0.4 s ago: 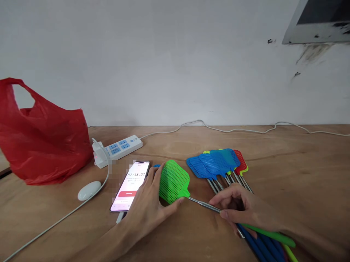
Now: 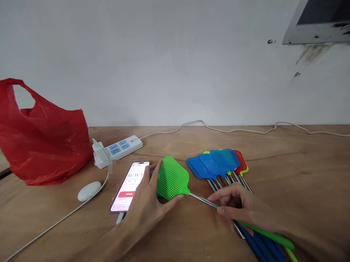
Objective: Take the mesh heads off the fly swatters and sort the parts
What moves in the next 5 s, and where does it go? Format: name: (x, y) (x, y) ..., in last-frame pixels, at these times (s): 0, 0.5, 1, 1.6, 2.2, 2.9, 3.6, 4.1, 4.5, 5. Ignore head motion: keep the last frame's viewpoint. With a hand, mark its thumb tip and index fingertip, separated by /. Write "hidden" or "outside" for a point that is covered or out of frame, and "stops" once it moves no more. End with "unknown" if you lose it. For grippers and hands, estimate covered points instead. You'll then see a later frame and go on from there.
green fly swatter with metal shaft: (209, 203) (210, 200) (213, 204) (222, 198) (203, 190) (194, 195) (195, 199) (194, 198) (191, 199) (193, 203)
left hand: (178, 192)/(167, 160) (169, 177)/(164, 162) (171, 180)/(166, 165) (164, 176)/(163, 162) (189, 205)/(189, 205) (185, 204)/(183, 215) (184, 206)/(180, 214) (183, 206)/(180, 213) (177, 205)/(170, 218) (179, 209)/(173, 222)
right hand: (215, 210)/(210, 199) (216, 209)/(209, 198) (213, 211)/(204, 202) (213, 199)/(219, 202) (219, 187)/(206, 183) (218, 189)/(210, 186) (214, 187)/(214, 194) (210, 193)/(210, 196) (218, 185)/(219, 191) (214, 193)/(212, 200)

